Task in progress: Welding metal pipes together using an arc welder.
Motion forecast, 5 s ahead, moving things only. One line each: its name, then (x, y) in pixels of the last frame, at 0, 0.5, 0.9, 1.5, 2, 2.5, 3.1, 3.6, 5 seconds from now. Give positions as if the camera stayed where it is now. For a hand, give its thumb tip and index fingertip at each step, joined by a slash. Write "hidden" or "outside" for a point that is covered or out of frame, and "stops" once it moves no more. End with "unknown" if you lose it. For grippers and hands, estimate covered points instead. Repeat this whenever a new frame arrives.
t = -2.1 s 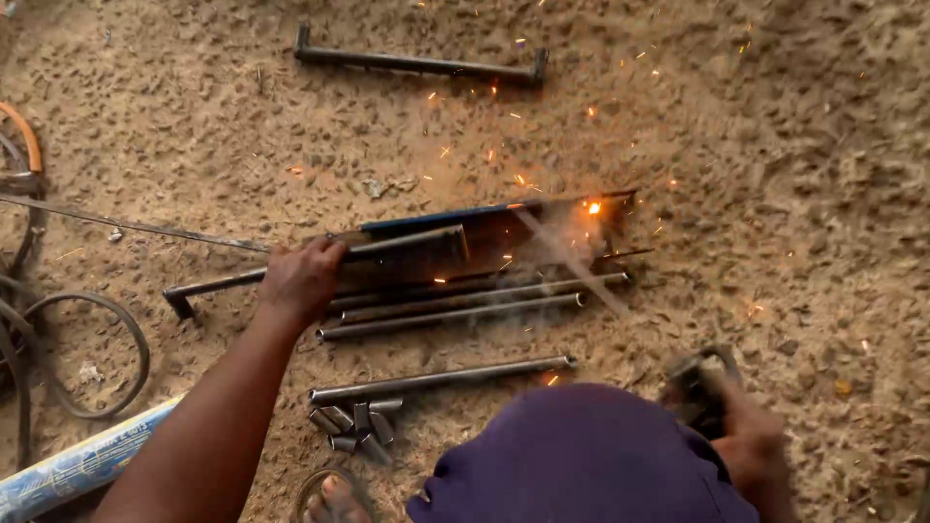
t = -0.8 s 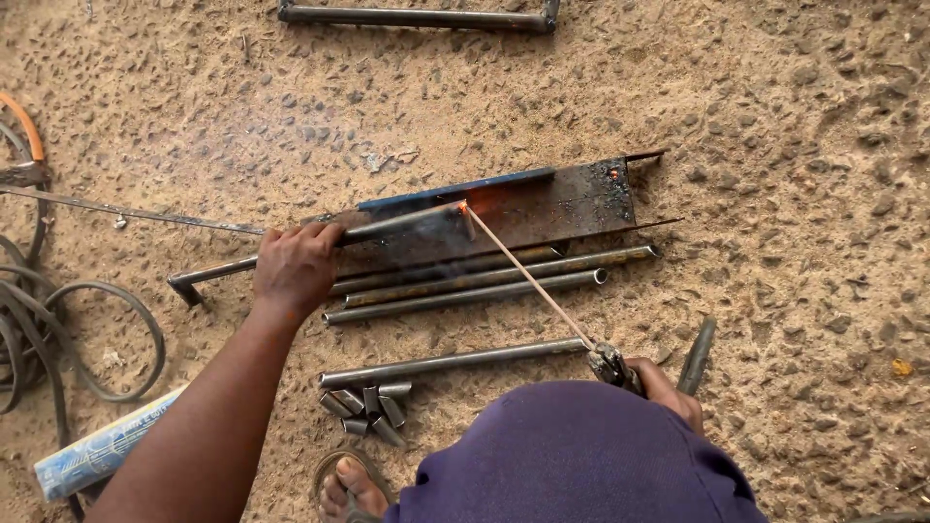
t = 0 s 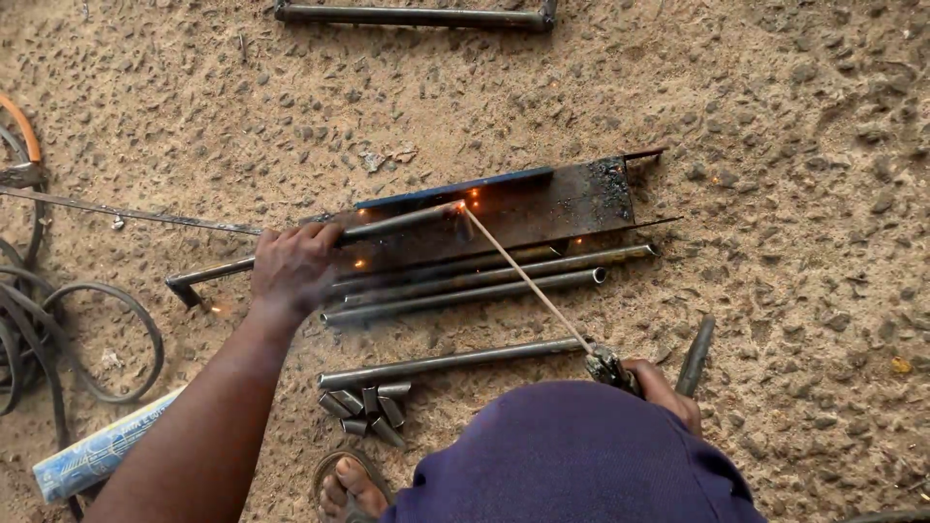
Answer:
electrode holder with welding rod: (613, 372) (613, 378) (603, 374) (605, 374) (607, 376) (608, 376) (608, 380) (608, 382) (612, 396)
right hand: (617, 387)/(621, 368) (614, 391)/(617, 373) (607, 396)/(610, 374) (611, 391)/(611, 376) (613, 395)/(615, 374) (610, 401)/(612, 374) (615, 400)/(619, 378) (615, 402)/(619, 382) (591, 409)/(606, 392)

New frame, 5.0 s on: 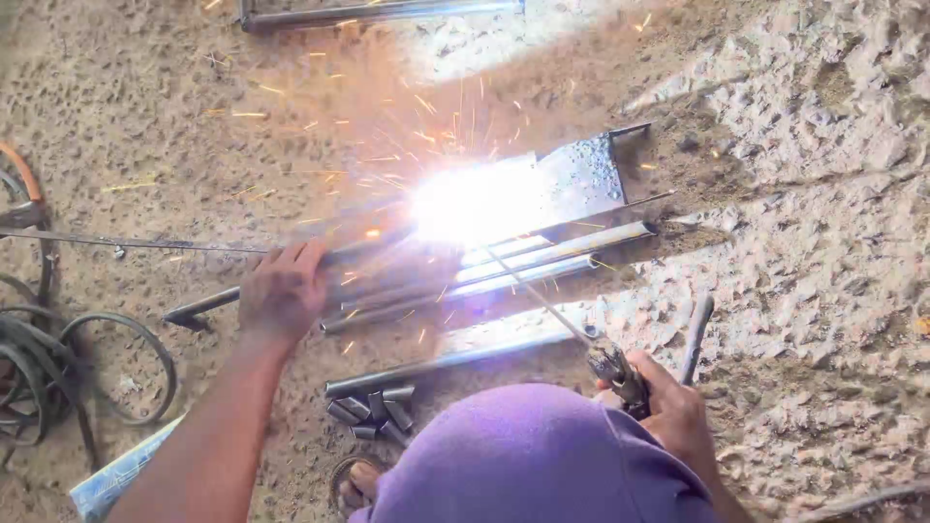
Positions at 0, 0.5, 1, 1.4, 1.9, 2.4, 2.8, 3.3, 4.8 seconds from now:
electrode holder with welding rod: (622, 381) (624, 390) (618, 391) (601, 384) (610, 381) (611, 384) (606, 383) (607, 378) (691, 365)
right hand: (600, 397)/(615, 377) (603, 411)/(623, 380) (605, 406)/(622, 378) (611, 393)/(612, 377) (617, 386)/(617, 373) (617, 389)/(616, 374) (619, 390)/(617, 377) (611, 396)/(610, 377) (677, 371)/(692, 358)

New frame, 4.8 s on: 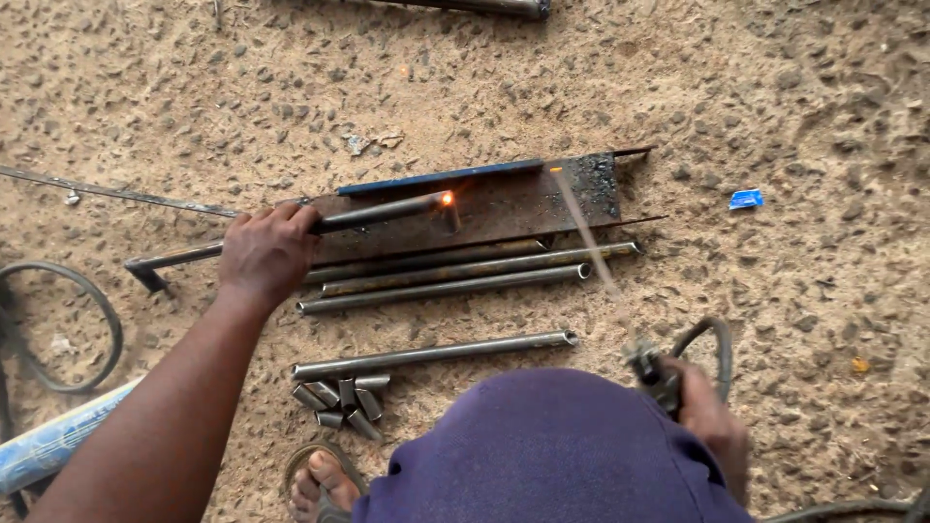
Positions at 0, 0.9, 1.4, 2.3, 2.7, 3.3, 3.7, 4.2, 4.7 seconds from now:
electrode holder with welding rod: (655, 376) (580, 362) (571, 355) (567, 363) (568, 366) stops
right hand: (643, 380)/(657, 371) (610, 397)/(606, 375) (588, 393)/(593, 390) (582, 384)/(585, 371) (580, 387)/(582, 373) (578, 393)/(579, 377) (579, 384)/(575, 383) stops

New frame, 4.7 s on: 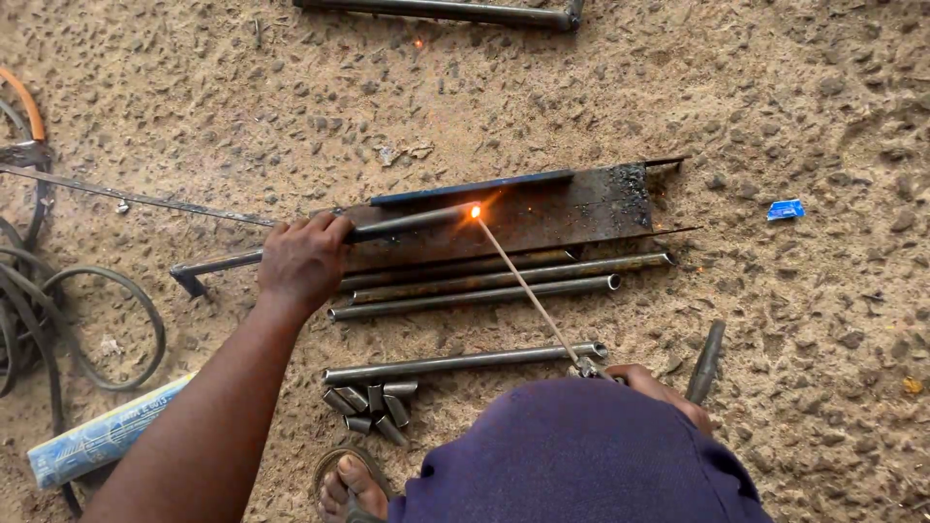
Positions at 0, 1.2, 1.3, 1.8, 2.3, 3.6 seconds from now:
steel pipe with short end stubs: (324, 241) (339, 267) stops
electrode holder with welding rod: (596, 372) (694, 445) (693, 447) (668, 442) (649, 428) (642, 416)
left hand: (351, 243)/(344, 228) (361, 273)/(351, 262) (362, 271)/(352, 263) (367, 269)/(357, 263) (368, 273)/(361, 261) (363, 276)/(355, 261)
right hand: (601, 393)/(603, 389) (679, 452)/(691, 419) (671, 457)/(695, 422) (642, 451)/(660, 417) (635, 445)/(641, 404) (624, 436)/(644, 398)

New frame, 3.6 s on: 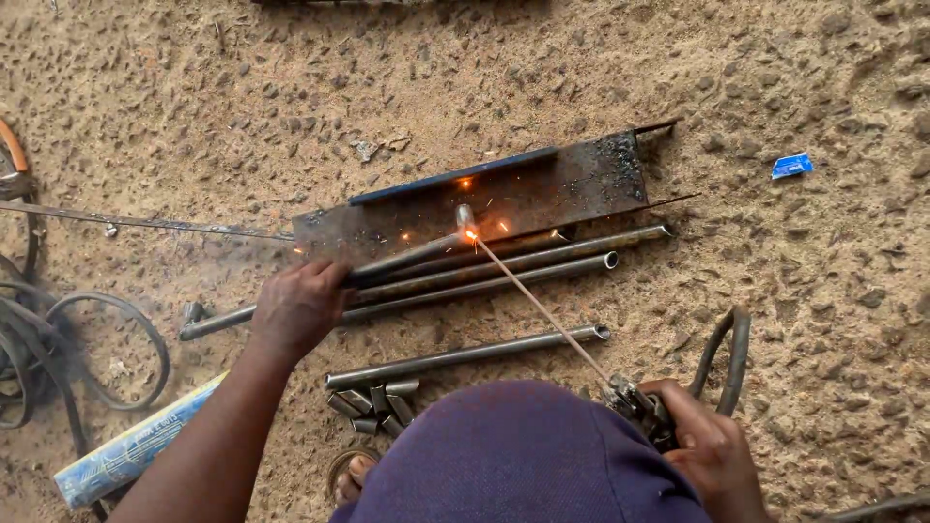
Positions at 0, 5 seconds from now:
steel pipe with short end stubs: (325, 283) (421, 19)
left hand: (353, 292)/(344, 277) (506, 230)/(511, 221)

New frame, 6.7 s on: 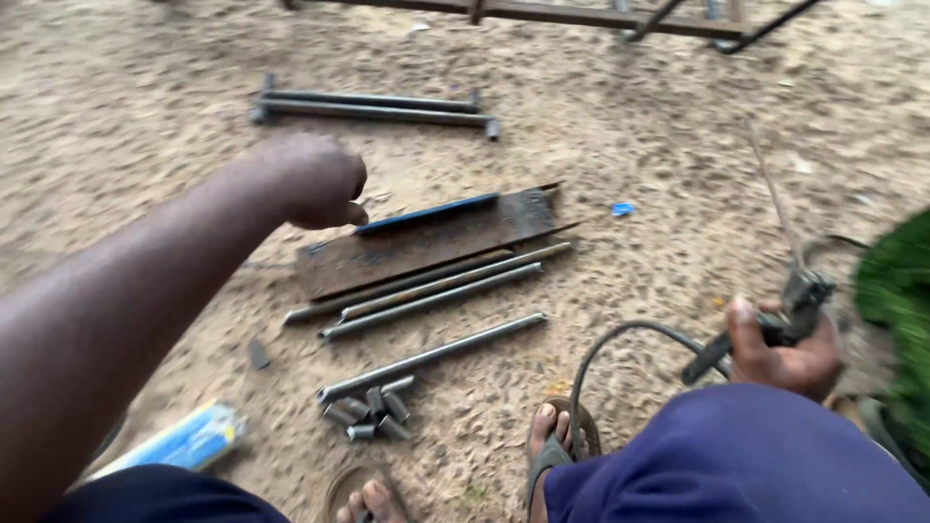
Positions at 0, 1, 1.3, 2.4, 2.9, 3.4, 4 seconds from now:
electrode holder with welding rod: (785, 317) (686, 280) (682, 280) (659, 303) (712, 281) (689, 288) (636, 288)
straight steel pipe: (433, 356) (404, 258) (391, 221) (409, 211) (390, 206) (428, 161) (380, 194)
left hand: (367, 217)/(349, 195) (424, 264)/(424, 254) (391, 228)/(408, 214) (418, 234)/(421, 228) (344, 222)/(344, 204) (381, 222)/(384, 210) (282, 71)/(269, 74)
right hand: (739, 309)/(761, 320) (654, 271)/(673, 274) (651, 274)/(668, 271) (604, 329)/(625, 324) (678, 280)/(709, 277) (671, 295)/(688, 302) (606, 298)/(632, 295)

